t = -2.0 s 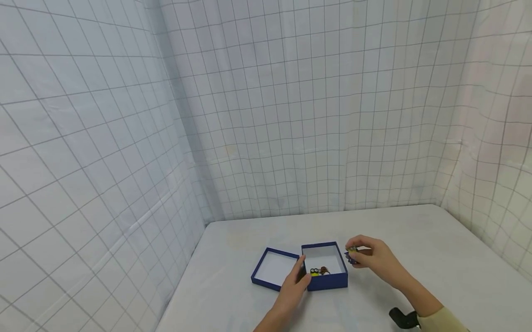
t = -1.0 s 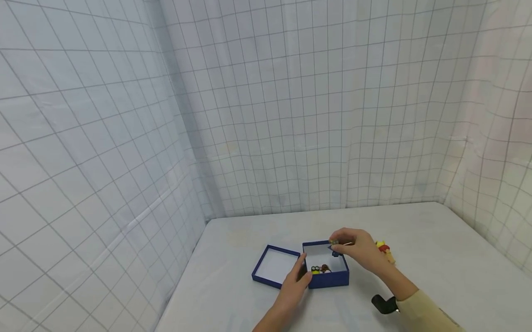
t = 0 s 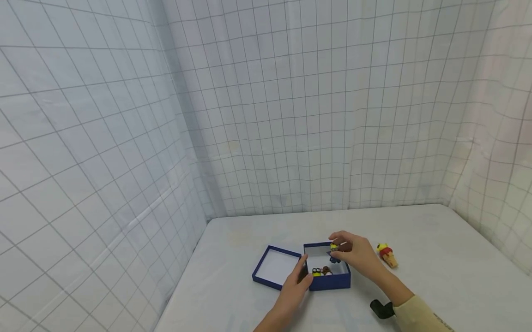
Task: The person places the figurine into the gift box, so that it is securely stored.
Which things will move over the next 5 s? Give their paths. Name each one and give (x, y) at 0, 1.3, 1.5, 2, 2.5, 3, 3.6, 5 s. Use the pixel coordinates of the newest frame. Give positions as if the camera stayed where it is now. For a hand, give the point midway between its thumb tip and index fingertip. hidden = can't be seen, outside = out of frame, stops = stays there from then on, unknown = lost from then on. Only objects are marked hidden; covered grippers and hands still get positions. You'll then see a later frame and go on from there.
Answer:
small yellow and blue minion figurine: (334, 253) (338, 262) (338, 264) (339, 267) (338, 270) stops
right hand: (321, 246) (323, 262) (323, 263) (326, 265) (330, 263) (327, 256) (331, 253) (362, 241)

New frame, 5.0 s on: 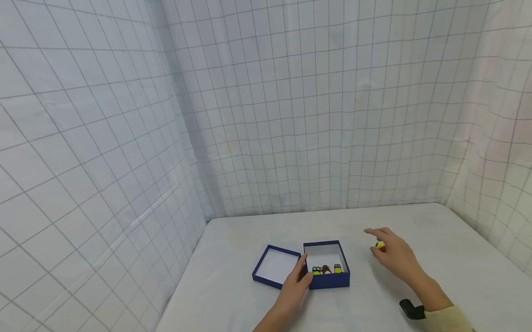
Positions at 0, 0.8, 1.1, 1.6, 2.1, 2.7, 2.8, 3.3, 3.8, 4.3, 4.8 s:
yellow and red figurine with tan base: (382, 247) (382, 247) (382, 247) (385, 253) (385, 252) (383, 253) (380, 254) (379, 256) (378, 259) (377, 261) (373, 263)
right hand: (359, 239) (373, 239) (375, 243) (376, 248) (374, 253) (372, 255) (371, 254) (370, 255) (370, 258) (363, 256) (361, 262)

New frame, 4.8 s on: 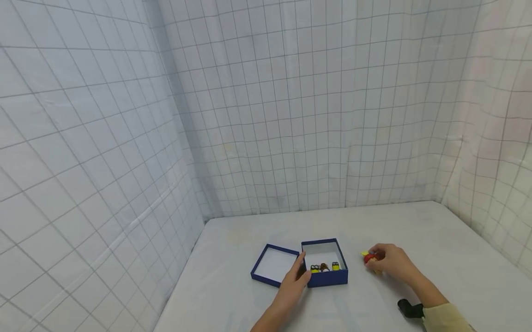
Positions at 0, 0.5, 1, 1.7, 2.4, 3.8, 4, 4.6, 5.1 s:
yellow and red figurine with tan base: (371, 260) (369, 259) (373, 256) (368, 248) (361, 246) (343, 246) (339, 247) (333, 251) (330, 255)
right hand: (359, 259) (358, 259) (360, 256) (352, 248) (345, 245) (327, 247) (325, 247) (318, 252) (315, 256)

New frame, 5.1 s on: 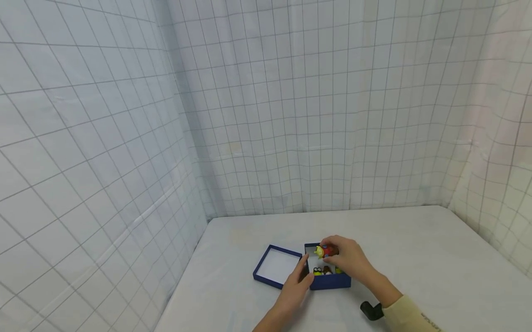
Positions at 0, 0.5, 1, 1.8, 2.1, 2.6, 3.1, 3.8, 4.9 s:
right hand: (313, 252) (313, 254) (310, 257) (311, 258) (312, 257) (312, 257) (314, 255) (317, 250) (297, 266)

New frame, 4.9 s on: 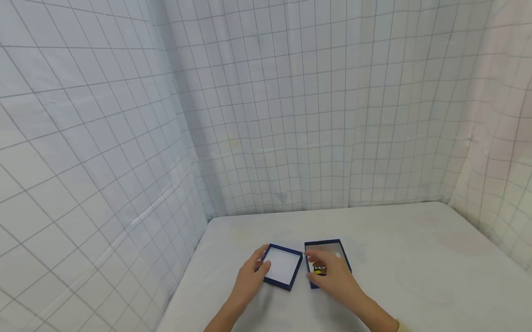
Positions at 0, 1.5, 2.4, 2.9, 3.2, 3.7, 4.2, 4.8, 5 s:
blue gift box lid: (279, 266) (275, 266) (271, 258) (271, 253) (275, 251) (277, 246) (288, 240) (304, 238) (309, 239)
left hand: (262, 252) (250, 257) (243, 256) (245, 254) (248, 252) (251, 250) (259, 247) (276, 249) (282, 251)
right hand: (297, 264) (275, 274) (279, 262) (281, 258) (284, 256) (287, 250) (297, 245) (314, 240) (319, 240)

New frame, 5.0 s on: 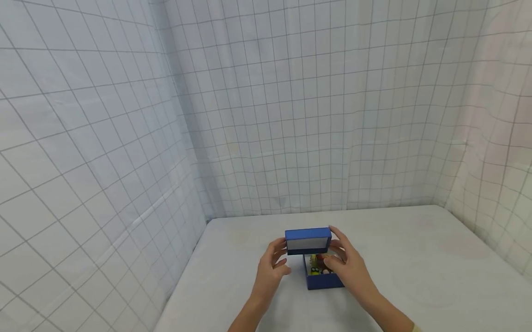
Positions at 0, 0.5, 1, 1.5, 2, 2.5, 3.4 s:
blue gift box lid: (308, 241) (322, 243) (323, 247) (323, 252) (324, 256) (323, 258) (323, 261)
left hand: (280, 252) (292, 254) (295, 253) (297, 256) (297, 261) (297, 263) (297, 265)
right hand: (317, 241) (330, 247) (333, 251) (333, 255) (333, 256) stops

